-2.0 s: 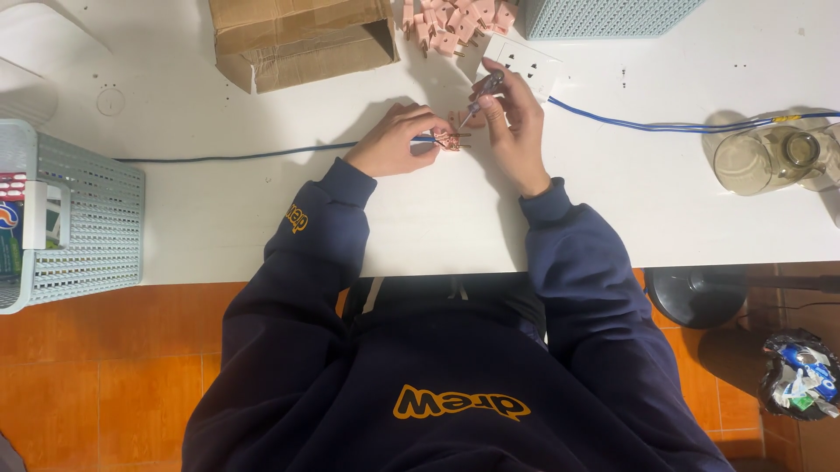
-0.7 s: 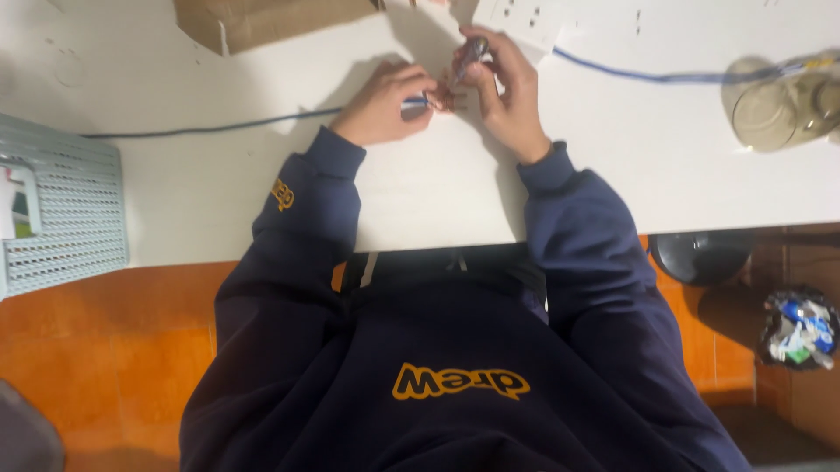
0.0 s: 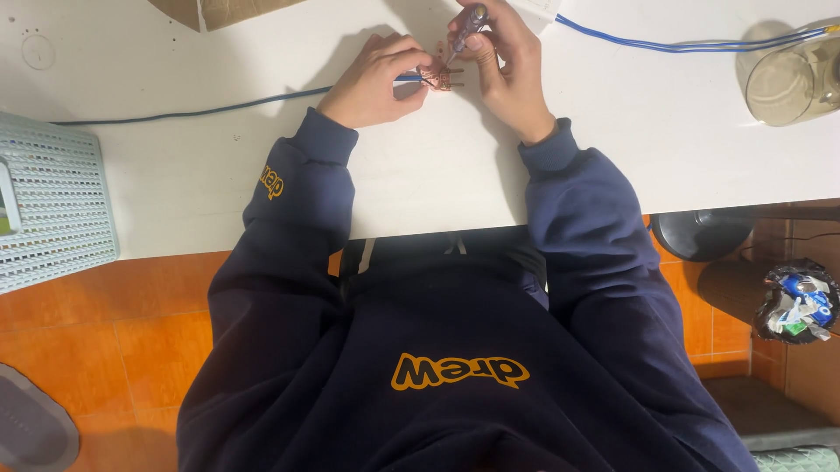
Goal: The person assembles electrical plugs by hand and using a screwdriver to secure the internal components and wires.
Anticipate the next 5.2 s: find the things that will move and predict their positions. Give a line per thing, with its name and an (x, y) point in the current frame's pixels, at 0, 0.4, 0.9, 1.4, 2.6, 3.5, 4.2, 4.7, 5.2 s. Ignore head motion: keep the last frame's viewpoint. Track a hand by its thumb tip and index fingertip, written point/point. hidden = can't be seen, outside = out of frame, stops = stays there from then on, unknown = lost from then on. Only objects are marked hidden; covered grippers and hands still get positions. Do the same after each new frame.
small clear-handled screwdriver: (465, 30) (462, 31) (453, 24) (452, 26) (453, 18) (454, 17) (454, 15) (453, 19) (451, 22)
left hand: (424, 87)/(429, 75) (424, 84)/(430, 73) (442, 68)/(433, 68) (428, 62)/(427, 64) (437, 61)/(427, 64) (434, 61)/(421, 67) (432, 85)/(424, 76) (429, 77)/(416, 79) (428, 78)/(414, 80)
right hand: (474, 31)/(458, 17) (472, 31)/outside (448, 30)/outside (453, 32)/outside (457, 26)/outside (457, 26)/outside (448, 27)/outside (446, 29)/outside (459, 24)/outside

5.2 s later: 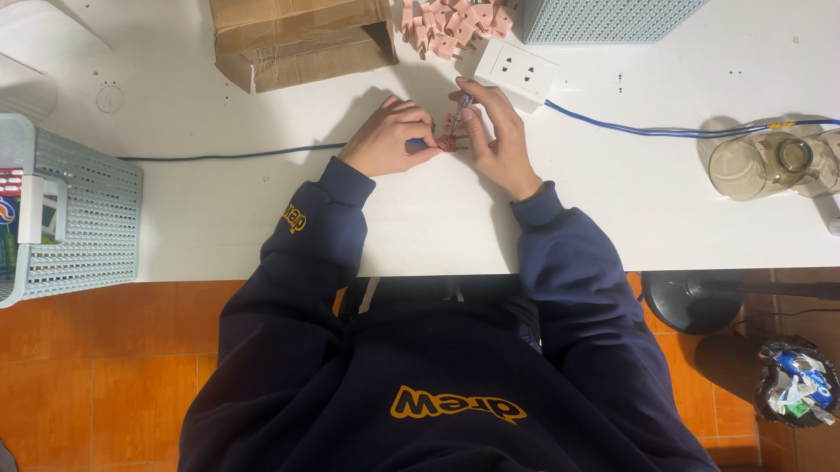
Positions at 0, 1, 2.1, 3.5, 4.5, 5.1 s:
left hand: (438, 148)/(426, 150) (441, 154)/(428, 154) (443, 151)/(440, 148) stops

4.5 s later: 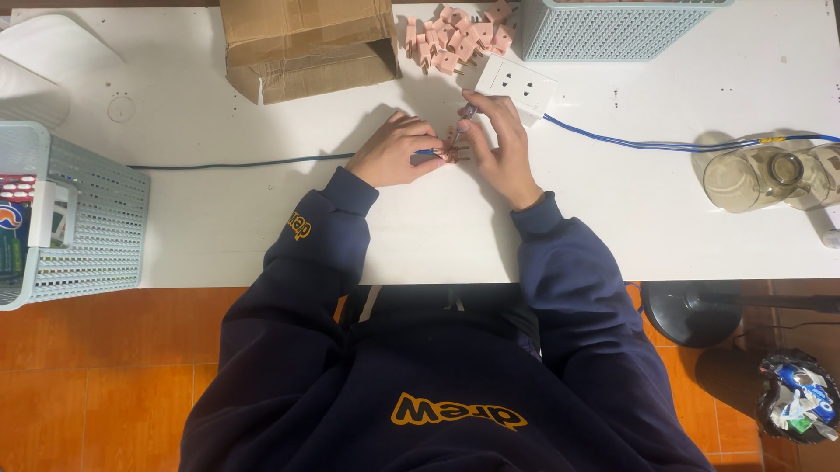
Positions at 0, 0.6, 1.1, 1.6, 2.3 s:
small clear-handled screwdriver: (465, 117) (465, 119) (468, 117) (501, 98) (478, 113)
right hand: (464, 122)/(465, 97) (470, 120)/(464, 96) (463, 123)/(468, 94) (491, 104)/(515, 79) (490, 126)/(488, 120)

